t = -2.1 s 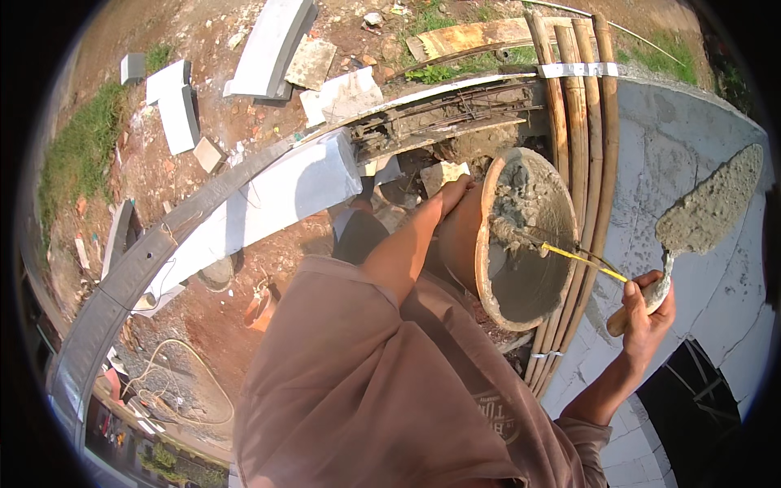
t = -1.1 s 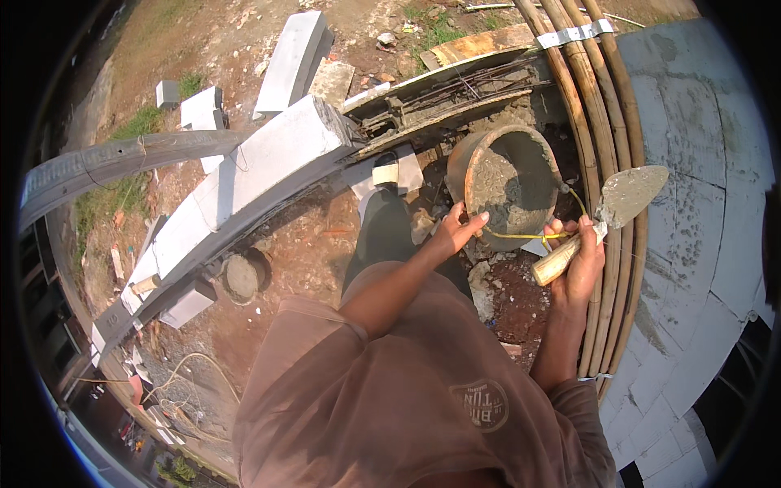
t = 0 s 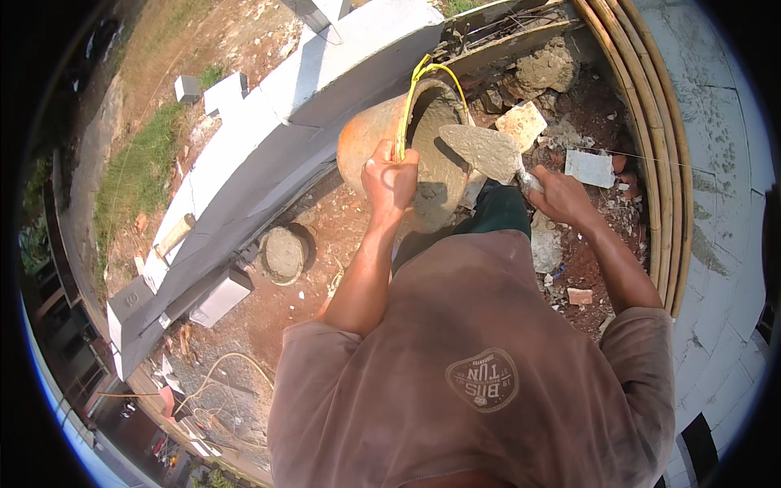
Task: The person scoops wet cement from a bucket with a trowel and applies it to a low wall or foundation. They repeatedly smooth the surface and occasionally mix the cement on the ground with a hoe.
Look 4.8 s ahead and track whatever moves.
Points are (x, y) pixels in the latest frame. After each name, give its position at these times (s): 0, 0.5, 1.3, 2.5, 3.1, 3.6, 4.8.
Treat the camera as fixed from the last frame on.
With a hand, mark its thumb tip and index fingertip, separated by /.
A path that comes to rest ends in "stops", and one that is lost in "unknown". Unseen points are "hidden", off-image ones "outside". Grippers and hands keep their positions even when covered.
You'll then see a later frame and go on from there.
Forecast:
pointed trowel with wooden handle: (503, 161) (412, 193) (510, 102) outside (473, 125) (470, 117) (495, 4)
orange bucket with yellow handle: (415, 152) (387, 154) (480, 107) (474, 144) (459, 117) (462, 108) (462, 139)
left hand: (409, 154)/(401, 161) (360, 163)/(346, 186) (449, 141)/(458, 161) (463, 184)/(472, 195) (435, 144)/(449, 159) (436, 125)/(446, 148) (448, 179)/(462, 195)
right hand: (533, 194)/(539, 178) (447, 209)/(439, 193) (561, 103)/(545, 99) (545, 17)/(530, 6) (519, 117)/(506, 115) (509, 107)/(492, 106) (543, 5)/outside

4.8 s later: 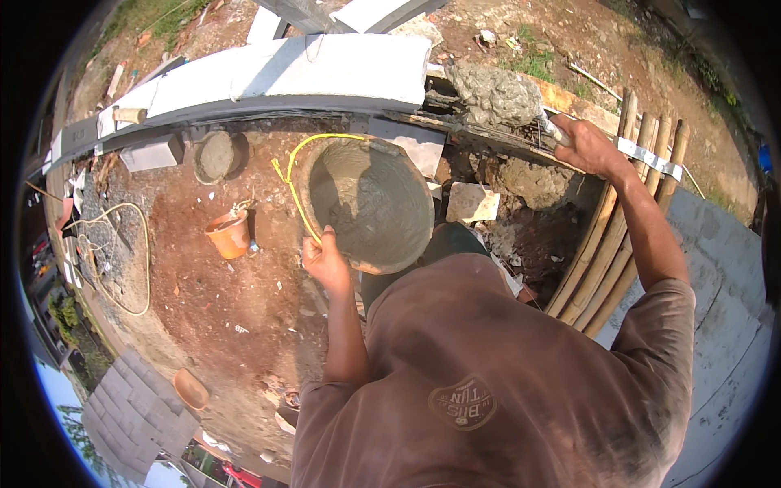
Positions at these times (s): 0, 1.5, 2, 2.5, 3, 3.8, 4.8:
pointed trowel with wooden handle: (519, 110) (381, 195) (378, 224) (408, 213) (519, 103) (505, 119) (504, 115)
orange bucket with yellow handle: (365, 204) (348, 208) (333, 221) (363, 192) (358, 209) (363, 214) (374, 203)
left hand: (327, 228)/(325, 249) (319, 215)/(317, 228) (287, 232)/(281, 250) (307, 214)/(309, 237) (319, 231)/(321, 250) (322, 241)/(325, 251) (337, 227)/(338, 241)
right hand: (563, 150)/(552, 121) (418, 211)/(414, 201) (408, 243)/(402, 224) (456, 241)/(441, 218) (558, 146)/(554, 122) (522, 136)/(524, 136) (522, 140)/(521, 130)

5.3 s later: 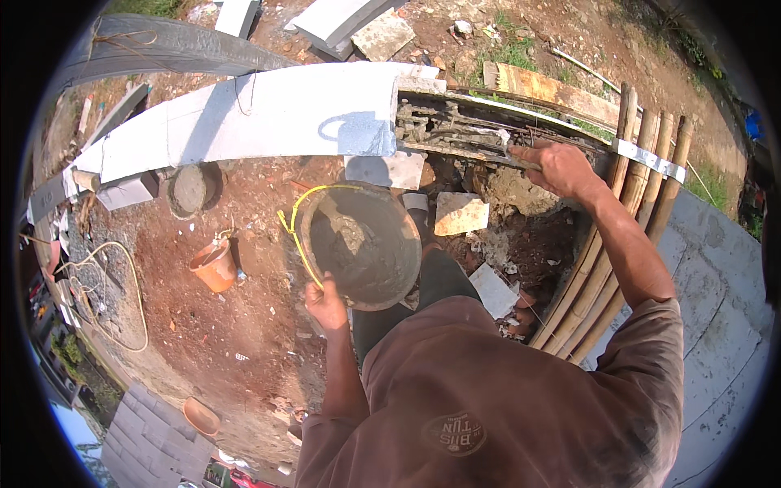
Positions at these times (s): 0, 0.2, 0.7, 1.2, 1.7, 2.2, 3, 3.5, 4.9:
pointed trowel with wooden handle: (494, 138) (465, 127) (528, 144) (465, 106) (450, 92) (538, 116) (312, 289) (342, 297) (483, 112)
orange bucket with yellow handle: (359, 245) (356, 252) (346, 254) (344, 257) (349, 267) (336, 267) (275, 338) (303, 388) (326, 280)
left hand: (326, 275)/(328, 291) (321, 282)/(323, 297) (315, 283)/(315, 299) (308, 290)/(309, 304) (316, 296)/(318, 307) (302, 298)/(307, 316) (240, 347)/(251, 363) (240, 380)/(250, 394) (276, 308)/(293, 330)
right hand: (533, 171)/(515, 146) (506, 158)/(488, 138) (562, 195)/(555, 160) (508, 146)/(496, 124) (485, 108)/(489, 104) (617, 182)/(590, 130) (376, 318)/(361, 285) (391, 309)/(378, 284) (529, 147)/(513, 118)

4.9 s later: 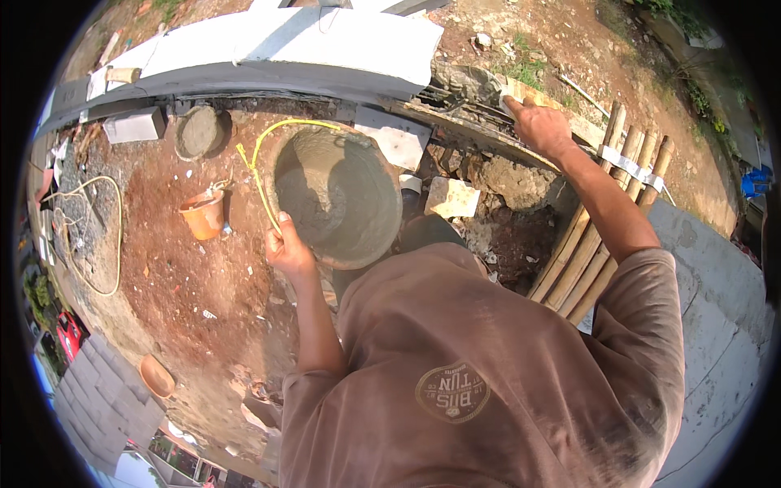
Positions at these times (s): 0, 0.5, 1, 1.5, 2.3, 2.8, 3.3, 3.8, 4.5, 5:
pointed trowel with wooden handle: (491, 90) (515, 110) (338, 162) (334, 162) (417, 197) (500, 93) (513, 115) (501, 118) (594, 150) hidden
orange bucket with yellow handle: (334, 198) (330, 198) (326, 189) (297, 205) (328, 181) (317, 214) (310, 211) (269, 242) (289, 344) (281, 327)
left hand: (280, 216)/(290, 241) (281, 211)/(287, 235) (266, 184)/(268, 213) (272, 184)/(263, 216) (263, 192)/(270, 219) (265, 227)/(272, 247) (262, 233)/(270, 249) (236, 288)/(239, 289) (270, 369)/(269, 370) (284, 358)/(292, 356)
right hand: (524, 123)/(514, 99) (546, 169)/(545, 137) (387, 199)/(358, 174) (381, 186)/(367, 168) (468, 236)/(447, 203) (532, 145)/(522, 113) (533, 174)/(530, 141) (512, 167)/(511, 137) (569, 165)/(589, 158) (440, 173)/(460, 147)

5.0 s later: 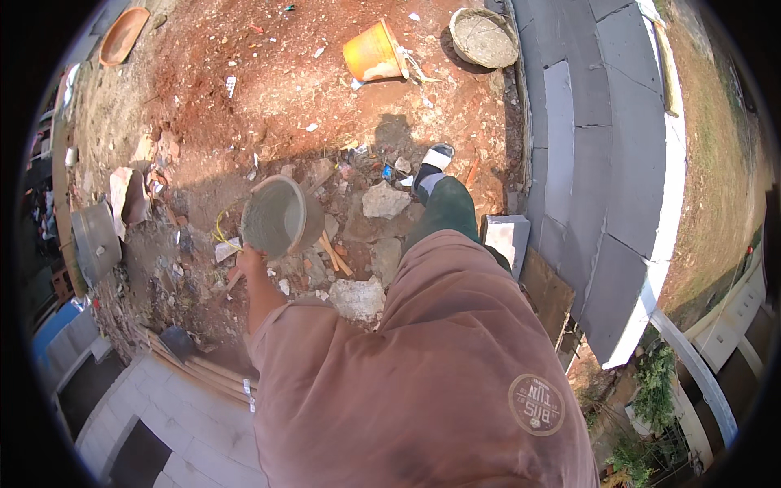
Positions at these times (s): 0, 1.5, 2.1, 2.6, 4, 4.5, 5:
cement-coated bucket with wire handle: (483, 39) (483, 39) (479, 38) (486, 133) (552, 396) (562, 380) (565, 374)
left hand: (246, 240)/(253, 246) (391, 86)/(377, 85) (482, 38)/(476, 44) (496, 116)/(486, 121) (531, 443)/(535, 435) (541, 430)/(544, 418) (543, 428)/(545, 415)
right hand: (536, 356)/(548, 353) (532, 343)/(542, 345) (423, 403)/(431, 412) (369, 366)/(369, 378) unknown

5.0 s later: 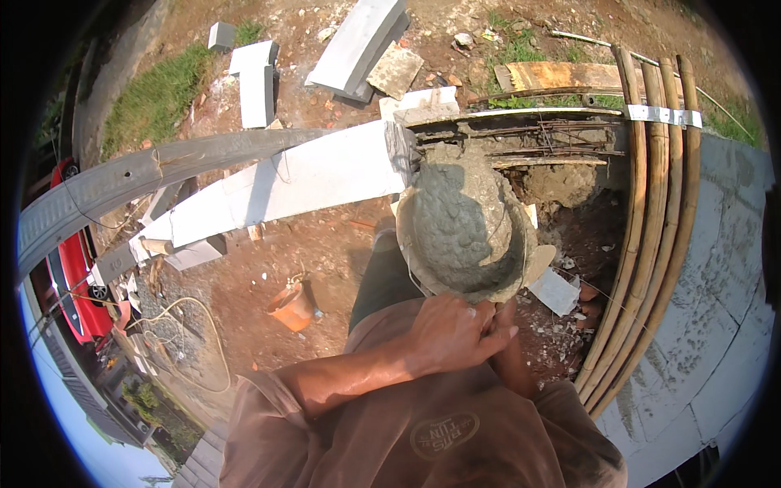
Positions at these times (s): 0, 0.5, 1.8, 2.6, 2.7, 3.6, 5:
pointed trowel with wooden handle: hidden (540, 267) (543, 264) (541, 265) (541, 259) (535, 325) (488, 144)
cement-coated bucket with wire handle: (464, 227) (465, 227) (466, 219) (471, 224) (476, 228) (643, 293) (561, 229)
left hand: (510, 331)/(474, 330) (513, 335)/(476, 330) (516, 330)/(480, 329) (515, 334)/(479, 334) (516, 338)/(481, 337) (596, 329)/(571, 325) (407, 272)/(393, 266)

